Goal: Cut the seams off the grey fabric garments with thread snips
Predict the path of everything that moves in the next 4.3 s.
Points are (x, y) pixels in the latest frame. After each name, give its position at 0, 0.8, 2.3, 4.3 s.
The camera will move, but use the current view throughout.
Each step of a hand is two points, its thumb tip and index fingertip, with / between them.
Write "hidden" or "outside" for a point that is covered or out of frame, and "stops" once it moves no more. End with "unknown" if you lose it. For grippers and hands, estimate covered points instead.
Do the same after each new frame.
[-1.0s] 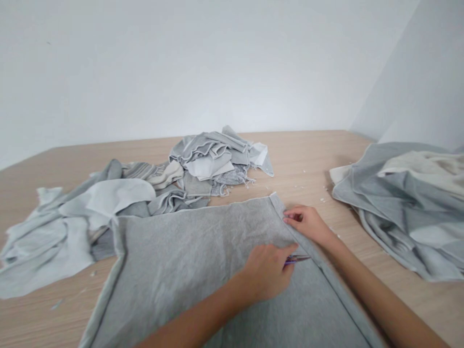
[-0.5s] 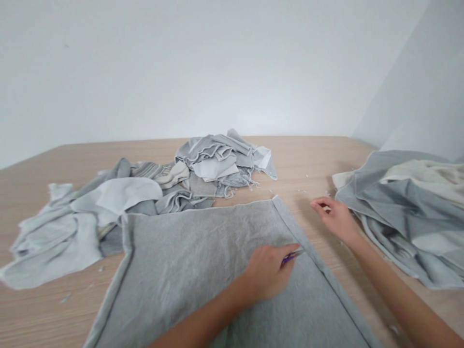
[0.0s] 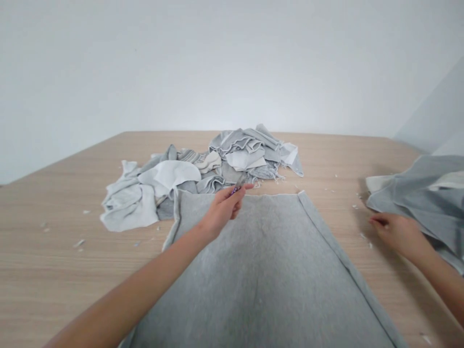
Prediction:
purple-handled thread snips: (234, 190) (182, 236) (175, 241) (175, 248)
left hand: (250, 188)/(254, 190) (192, 234)/(204, 226) (185, 239)/(199, 233) (187, 246)/(202, 239)
right hand: (375, 222)/(371, 222) (268, 267)/(261, 257) unknown

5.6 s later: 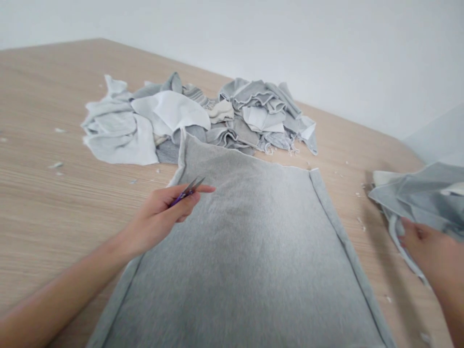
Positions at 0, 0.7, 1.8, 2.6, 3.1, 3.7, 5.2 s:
left hand: (202, 193)/(211, 190) (201, 197)/(212, 193) (203, 198)/(214, 192) (201, 200)/(214, 193) stops
right hand: (403, 226)/(399, 225) (301, 253)/(297, 252) (404, 232)/(395, 215) (299, 244)/(293, 244) (399, 238)/(393, 234) (312, 265)/(308, 253) (330, 260)/(325, 246)

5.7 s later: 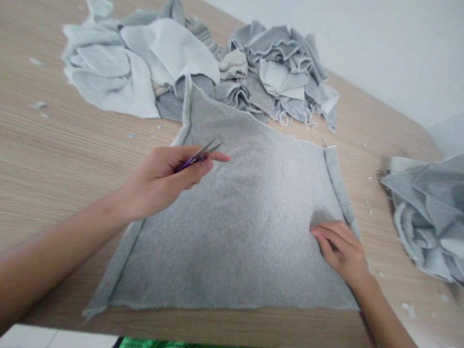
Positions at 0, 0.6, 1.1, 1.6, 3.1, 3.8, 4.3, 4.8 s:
purple-handled thread snips: (199, 157) (196, 155) (196, 153) (197, 156) (213, 174) (167, 135) (158, 155) (173, 153)
left hand: (210, 165)/(223, 158) (210, 162)/(222, 157) (210, 162)/(223, 156) (213, 165)/(226, 159) (224, 181)/(235, 174) (191, 142)/(206, 145) (195, 168)/(177, 141) (187, 153)/(183, 158)
right hand: (317, 235)/(311, 232) (402, 212)/(409, 221) (381, 236)/(383, 233) (332, 299)/(335, 290) (406, 239)/(401, 230) unknown

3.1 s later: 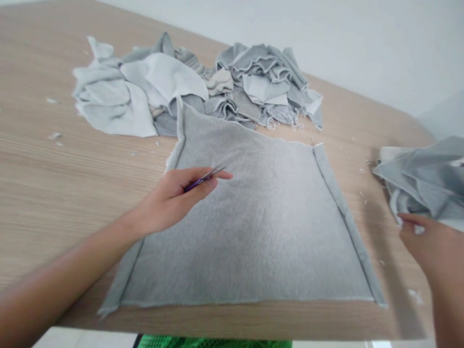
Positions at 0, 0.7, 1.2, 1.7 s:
purple-handled thread snips: (205, 178) (162, 147) (157, 167) (171, 165)
large grey fabric panel with rolled edges: (246, 211) (246, 211) (249, 208) (254, 196)
left hand: (215, 182)/(226, 176) (182, 151)/(196, 153) (191, 175)/(174, 154) (183, 163)/(180, 168)

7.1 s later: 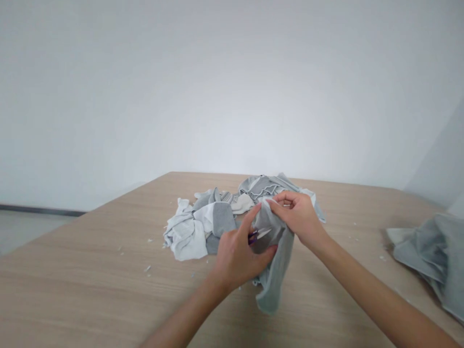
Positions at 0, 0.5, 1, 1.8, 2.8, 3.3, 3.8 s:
purple-handled thread snips: (257, 235) (270, 236) (242, 225) (237, 196) (196, 95) (239, 232) (252, 277)
smaller grey fabric piece with white stitched edges: (276, 253) (288, 260) (282, 255) (290, 228) (396, 234) (337, 340) outside
left hand: (269, 243)/(258, 208) (270, 238)/(263, 205) (256, 219)/(256, 233) (241, 198)/(248, 194) (240, 107)/(210, 139) unknown
right hand: (262, 204)/(269, 207) (274, 206)/(280, 213) (288, 232)/(290, 230) (346, 196)/(340, 195) unknown

